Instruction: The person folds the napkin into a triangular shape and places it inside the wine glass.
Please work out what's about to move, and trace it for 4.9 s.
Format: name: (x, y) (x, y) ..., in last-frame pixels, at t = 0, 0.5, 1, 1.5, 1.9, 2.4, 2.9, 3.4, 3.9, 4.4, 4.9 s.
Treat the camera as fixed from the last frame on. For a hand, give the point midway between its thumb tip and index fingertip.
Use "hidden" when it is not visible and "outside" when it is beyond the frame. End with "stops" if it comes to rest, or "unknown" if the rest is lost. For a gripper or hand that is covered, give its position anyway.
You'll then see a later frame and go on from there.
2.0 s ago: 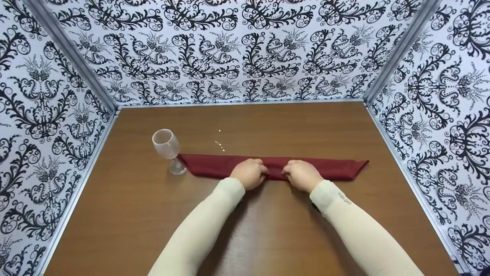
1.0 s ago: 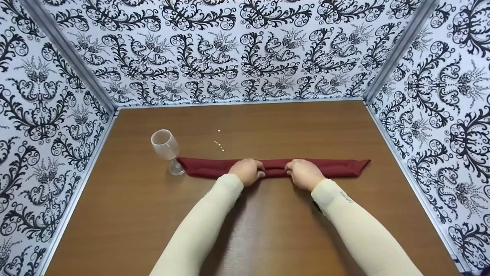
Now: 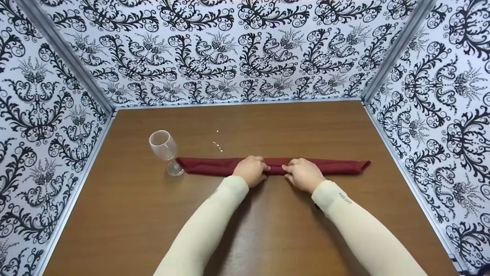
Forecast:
left hand: (270, 176) (267, 174) (265, 169) (263, 177) (265, 175) (263, 170) (262, 166) (266, 169) (266, 170) (264, 168) (258, 171)

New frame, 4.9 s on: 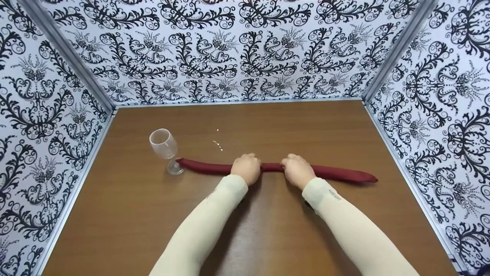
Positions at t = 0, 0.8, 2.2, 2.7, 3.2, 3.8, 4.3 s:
left hand: (258, 170) (261, 170) (257, 166) (261, 170) (261, 169) (249, 168) (244, 166)

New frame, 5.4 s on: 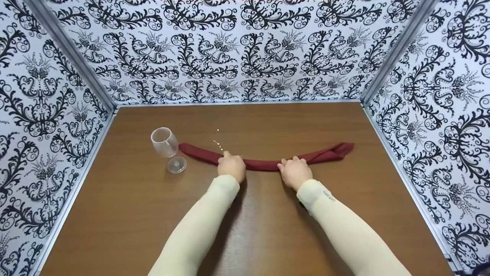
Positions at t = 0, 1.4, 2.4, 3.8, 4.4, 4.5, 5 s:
dark red cloth napkin: (263, 166) (263, 168) (264, 172) stops
left hand: (241, 165) (247, 165) (247, 157) (254, 157) (257, 161) stops
right hand: (282, 165) (280, 166) (279, 164) (275, 165) stops

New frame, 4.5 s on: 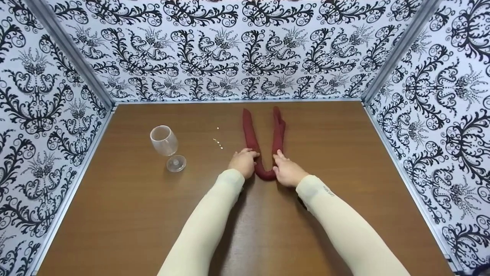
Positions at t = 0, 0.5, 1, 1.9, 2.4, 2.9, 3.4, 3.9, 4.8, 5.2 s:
dark red cloth napkin: (266, 175) (266, 173) (266, 153) (266, 147) stops
left hand: (259, 161) (261, 161) (263, 161) (261, 159) (254, 154) (245, 145) (206, 123) (167, 127) (168, 146) (168, 146)
right hand: (276, 164) (272, 164) (268, 164) (265, 166) stops

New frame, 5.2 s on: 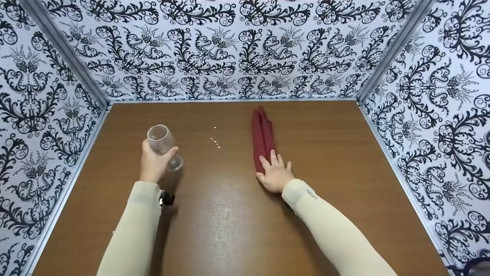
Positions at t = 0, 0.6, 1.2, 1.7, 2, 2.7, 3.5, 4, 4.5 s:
clear wine glass: (163, 145) (166, 144) (190, 135) (218, 130) (230, 130) (238, 133) stops
left hand: (165, 145) (169, 143) (194, 135) (220, 129) (232, 129) (241, 131) (245, 133) (244, 136) (240, 149)

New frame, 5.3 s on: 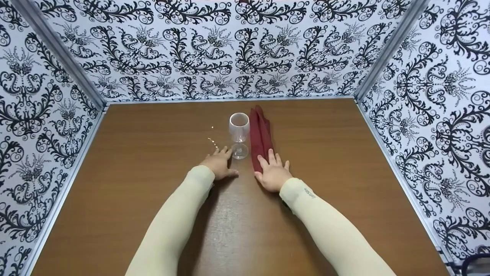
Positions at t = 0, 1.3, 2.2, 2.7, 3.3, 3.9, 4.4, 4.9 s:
right hand: (258, 166) (258, 166) (259, 158) (263, 156) (266, 161) (265, 157) (266, 156) (270, 156)

